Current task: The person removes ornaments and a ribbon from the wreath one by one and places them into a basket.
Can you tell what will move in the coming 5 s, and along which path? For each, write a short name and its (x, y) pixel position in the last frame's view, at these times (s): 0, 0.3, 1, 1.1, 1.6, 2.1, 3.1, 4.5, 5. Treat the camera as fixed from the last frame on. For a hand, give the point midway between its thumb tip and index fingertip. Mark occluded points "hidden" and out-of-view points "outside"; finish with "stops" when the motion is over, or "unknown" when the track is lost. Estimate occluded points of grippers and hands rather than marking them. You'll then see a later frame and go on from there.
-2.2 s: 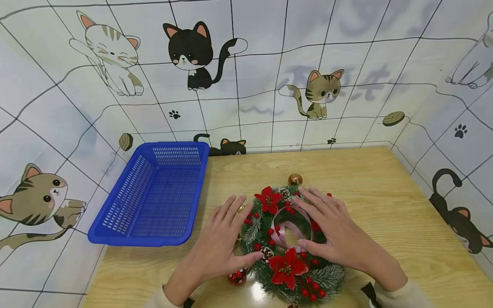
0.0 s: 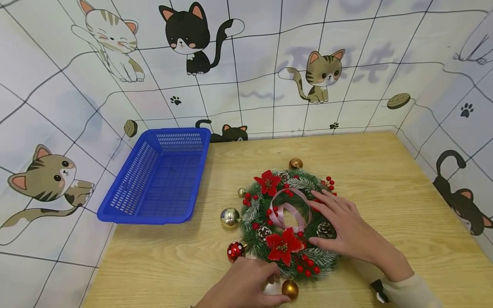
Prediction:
small orange-gold ball ornament: (290, 290) (290, 290) (288, 285) (286, 285) (280, 274) (253, 234) (195, 190) (161, 190) (161, 193)
left hand: (287, 291) (293, 295) (290, 290) (289, 288) (285, 280) (257, 239) (197, 194) (163, 194) (162, 197)

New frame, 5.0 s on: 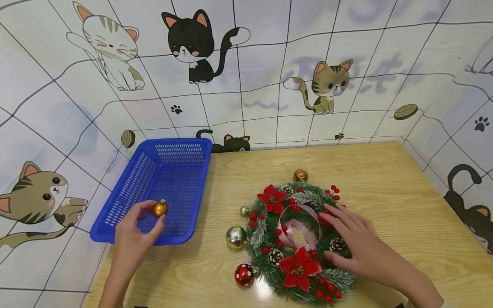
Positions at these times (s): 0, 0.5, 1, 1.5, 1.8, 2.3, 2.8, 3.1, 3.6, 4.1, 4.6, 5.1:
small orange-gold ball ornament: (160, 209) (161, 208) (162, 212) (163, 213) (163, 214) (163, 223) (163, 232) stops
red polka-dot ball ornament: (245, 275) (245, 275) (245, 275) (245, 275) (245, 275) (245, 275) (245, 275) (245, 275) (245, 275) (245, 275) outside outside
left hand: (161, 213) (163, 212) (164, 215) (167, 215) (167, 216) (168, 218) (185, 224) (207, 236) (243, 265) (259, 282) (266, 291) (265, 293)
right hand: (324, 232) (332, 236) (326, 234) (327, 231) (328, 230) (329, 224) stops

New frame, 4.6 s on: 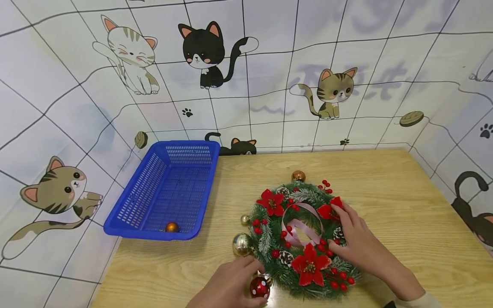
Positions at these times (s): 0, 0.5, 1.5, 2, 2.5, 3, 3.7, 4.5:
red polka-dot ball ornament: (260, 288) (258, 289) (255, 286) (247, 278) (233, 263) (217, 253) (194, 236) (178, 219)
left hand: (269, 289) (268, 291) (270, 284) (262, 274) (248, 258) (233, 247) (211, 229) (191, 217)
right hand: (334, 223) (333, 223) (332, 220) (332, 219) (333, 219) (333, 217) (335, 216) (347, 215)

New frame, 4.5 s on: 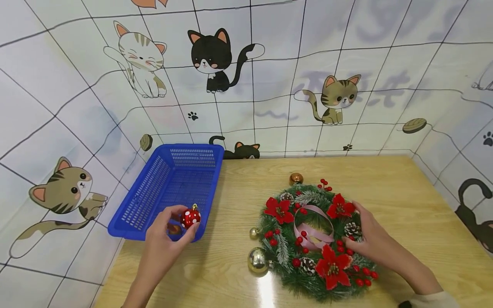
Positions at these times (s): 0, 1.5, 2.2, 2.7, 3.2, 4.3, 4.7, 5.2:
red polka-dot ball ornament: (190, 218) (168, 219) (203, 185) stops
large shiny pale gold ball ornament: (259, 261) (259, 261) (259, 261) (259, 261) (259, 261) (259, 261) (259, 261) (254, 277)
left hand: (196, 219) (177, 217) (182, 220) (197, 225) (223, 239) (256, 262) (258, 262) (262, 266)

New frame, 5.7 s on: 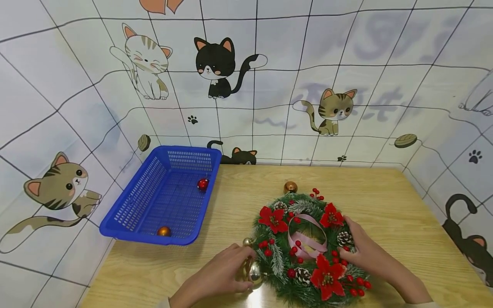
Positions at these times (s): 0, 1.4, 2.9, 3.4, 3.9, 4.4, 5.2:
large shiny pale gold ball ornament: (253, 271) (249, 265) (209, 232) (190, 222) (178, 219) (174, 218) (172, 220)
left hand: (257, 274) (251, 272) (212, 235) (191, 224) (180, 220) (177, 221) (176, 221)

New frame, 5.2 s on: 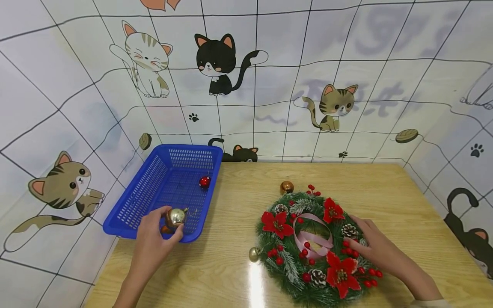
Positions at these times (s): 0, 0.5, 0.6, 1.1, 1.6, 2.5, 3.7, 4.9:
large shiny pale gold ball ornament: (176, 218) (176, 219) (176, 220) (175, 222) (157, 206) stops
left hand: (179, 219) (180, 220) (180, 221) (181, 222) (182, 222) (189, 223) (237, 244) (261, 270)

